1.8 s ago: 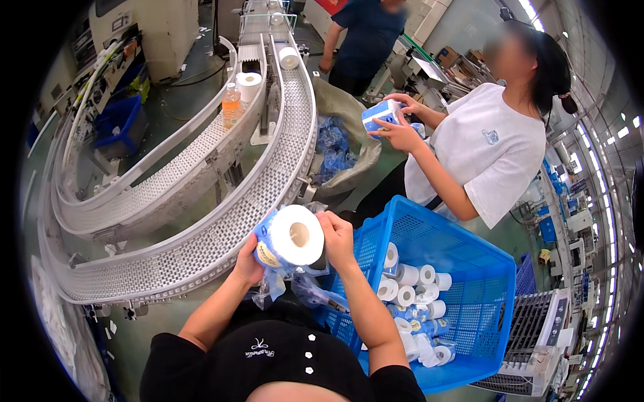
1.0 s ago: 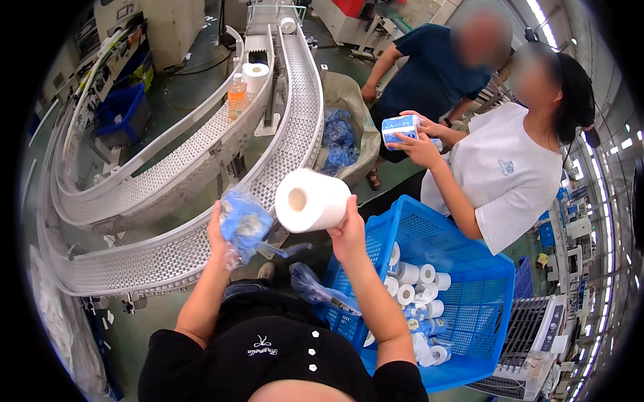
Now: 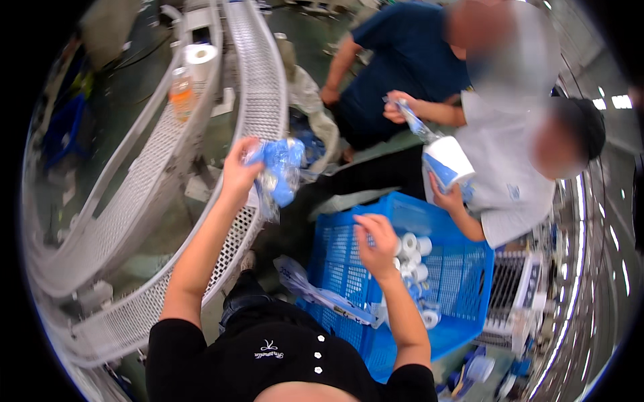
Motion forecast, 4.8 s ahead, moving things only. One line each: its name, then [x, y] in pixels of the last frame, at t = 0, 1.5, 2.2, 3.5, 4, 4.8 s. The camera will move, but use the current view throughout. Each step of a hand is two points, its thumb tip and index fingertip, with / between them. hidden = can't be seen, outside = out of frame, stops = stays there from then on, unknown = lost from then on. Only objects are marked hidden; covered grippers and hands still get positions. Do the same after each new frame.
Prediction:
blue plastic wrapper: [279, 171] [322, 167] hidden hidden hidden hidden
white toilet paper roll: hidden [361, 237] [365, 237] [304, 182] [306, 182] [296, 166]
blue plastic wrapper: hidden [370, 241] [376, 240] [321, 184] [329, 179] [329, 198]
left hand: [258, 165]/[257, 140] [323, 170]/[323, 157] [327, 202]/[333, 190] [301, 166]/[318, 169] [312, 173]/[307, 155] [319, 156]/[347, 166]
right hand: [360, 227]/[360, 220] [373, 255]/[371, 255] [373, 240]/[378, 248] [341, 211]/[352, 212] [358, 201]/[363, 194] [373, 183]/[371, 181]

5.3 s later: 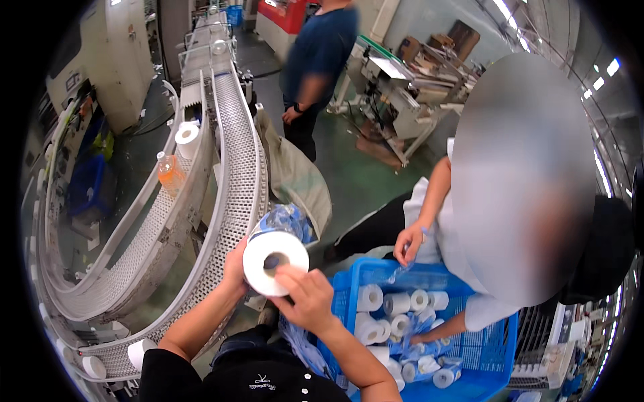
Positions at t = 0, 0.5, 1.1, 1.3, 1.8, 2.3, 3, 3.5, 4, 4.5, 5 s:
white toilet paper roll: [276, 263] [224, 271] [223, 256] [220, 95] [220, 95] [220, 95] [220, 95] hidden hidden hidden hidden
blue plastic wrapper: [264, 235] [152, 250] [203, 193] [275, 139] hidden hidden hidden hidden hidden hidden hidden
white toilet paper roll: hidden hidden hidden hidden hidden [353, 316] [410, 335] [280, 313] [247, 320] [265, 295] [284, 306]
blue plastic wrapper: hidden hidden hidden hidden hidden [353, 316] [410, 335] [277, 313] [242, 321] [260, 297] [274, 306]
left hand: [242, 236]/[257, 238] [143, 257]/[144, 254] [190, 191]/[200, 182] [285, 169]/[281, 145] [299, 234]/[297, 222] [273, 241]/[276, 231] [304, 321]/[303, 318] [267, 290]/[289, 294] [231, 292]/[256, 295] [237, 277]/[259, 271] [255, 285]/[279, 286]
right hand: [275, 289]/[284, 272] [212, 263]/[217, 257] [238, 239]/[240, 226] [339, 260]/[341, 243] [386, 362]/[390, 359] [356, 322]/[366, 317] [410, 347]/[423, 341] [281, 324]/[305, 313] [258, 342]/[267, 322] [290, 313]/[307, 327] [316, 302]/[316, 290]

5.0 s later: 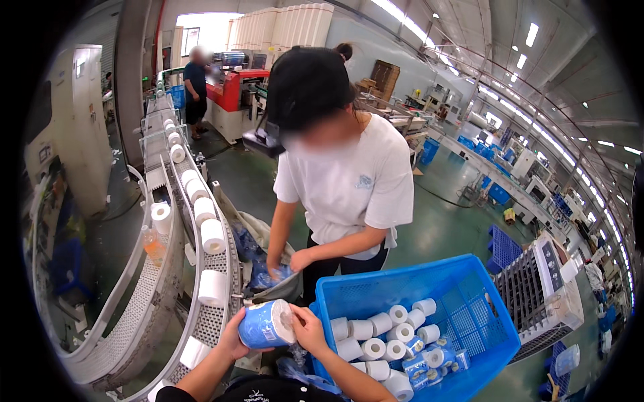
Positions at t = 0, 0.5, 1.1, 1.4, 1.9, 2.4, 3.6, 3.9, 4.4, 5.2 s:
white toilet paper roll: [269, 325] [274, 333] [257, 312] [247, 314] [212, 306] [223, 287] outside outside outside outside
blue plastic wrapper: [261, 327] [261, 341] [255, 308] [224, 316] [108, 334] [151, 359] hidden hidden hidden hidden
left hand: [242, 310]/[261, 311] [250, 313]/[279, 320] [231, 299]/[241, 297] [200, 302]/[216, 318] [95, 344]/[96, 329] [130, 353]/[135, 352] [259, 266]/[257, 255] [266, 359]/[262, 348] outside [497, 376]/[494, 373]
right hand: [293, 315]/[290, 307] [300, 303]/[293, 301] [285, 313]/[290, 305] [241, 320]/[243, 295] [202, 280]/[193, 287] [206, 259]/[194, 266] outside outside outside outside

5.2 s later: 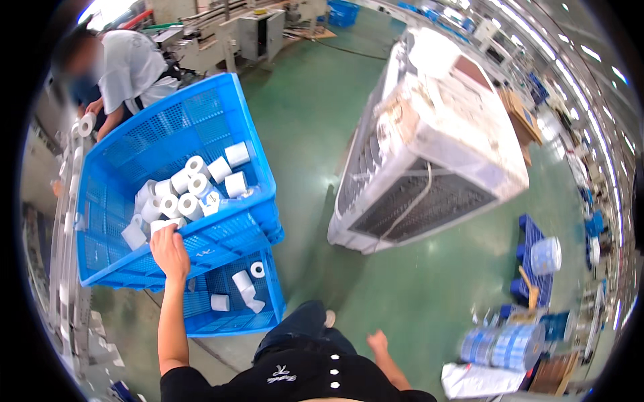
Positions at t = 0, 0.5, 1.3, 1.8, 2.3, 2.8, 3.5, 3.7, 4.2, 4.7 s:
white toilet paper roll: [433, 53] [433, 53] [273, 70] [255, 128] [237, 163] hidden hidden hidden hidden hidden
left hand: [184, 234]/[178, 227] [147, 251]/[150, 260] [153, 252]/[155, 261] [264, 170]/[253, 167] [260, 208]/[244, 210] [223, 84]/[219, 88] [186, 49]/[192, 50] [173, 56]/[180, 58] [164, 57]/[170, 58] [161, 62]/[164, 62]
right hand: [365, 335]/[373, 334] [362, 79]/[364, 56] [264, 66]/[262, 60] [246, 119]/[248, 119] [242, 152]/[237, 152] [255, 94]/[256, 96] [187, 47]/[192, 46] [177, 52]/[180, 51] [166, 57]/[166, 56] [160, 57]/[161, 55]

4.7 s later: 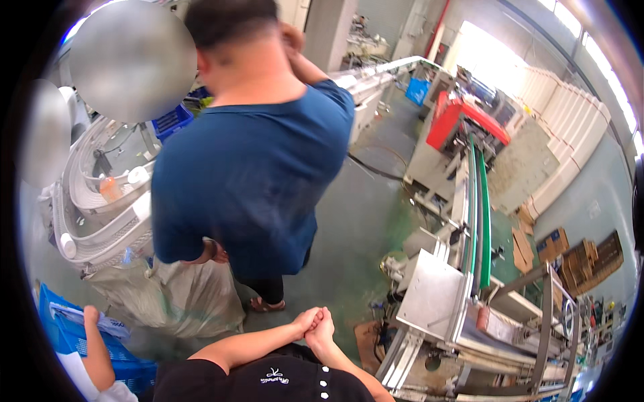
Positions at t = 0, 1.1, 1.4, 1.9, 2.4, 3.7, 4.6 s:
short white paper roll: hidden hidden [469, 99] [469, 99] [469, 99] hidden [325, 166]
left hand: [319, 309]/[319, 317] [323, 219]/[323, 228] [311, 206]/[306, 215] [317, 178]/[315, 182] [369, 145]/[365, 147] [398, 180]/[399, 184] [338, 187]/[333, 189]
right hand: [326, 308]/[321, 317] [328, 214]/[325, 219] [335, 199]/[335, 203] [369, 150]/[369, 152] [422, 125]/[421, 126] [408, 107]/[408, 103] [318, 156]/[318, 170]

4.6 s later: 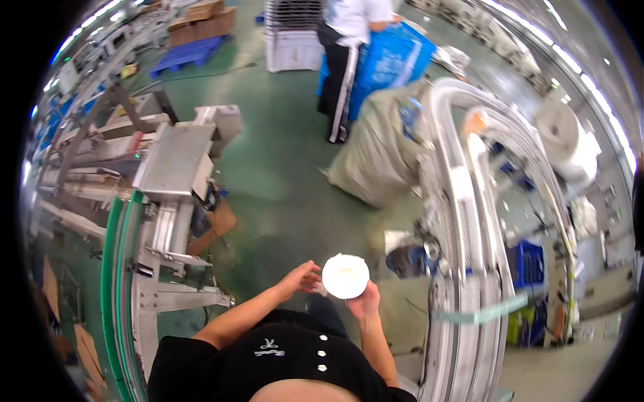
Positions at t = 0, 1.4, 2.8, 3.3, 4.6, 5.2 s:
short white paper roll: [345, 275] [257, 41] [347, 3] hidden hidden hidden
blue-wrapped toilet paper roll: hidden hidden [372, 10] [376, 27] [379, 8] [399, 8]
left hand: [310, 267]/[317, 274] [248, 37]/[256, 41] [358, 2]/[357, 4] [377, 28]/[376, 31] [385, 9]/[384, 14] [403, 8]/[403, 10]
right hand: [365, 280]/[349, 268] [263, 36]/[261, 39] [350, 3]/[349, 4] [354, 13]/[356, 15] [376, 1]/[381, 1] [400, 10]/[405, 9]

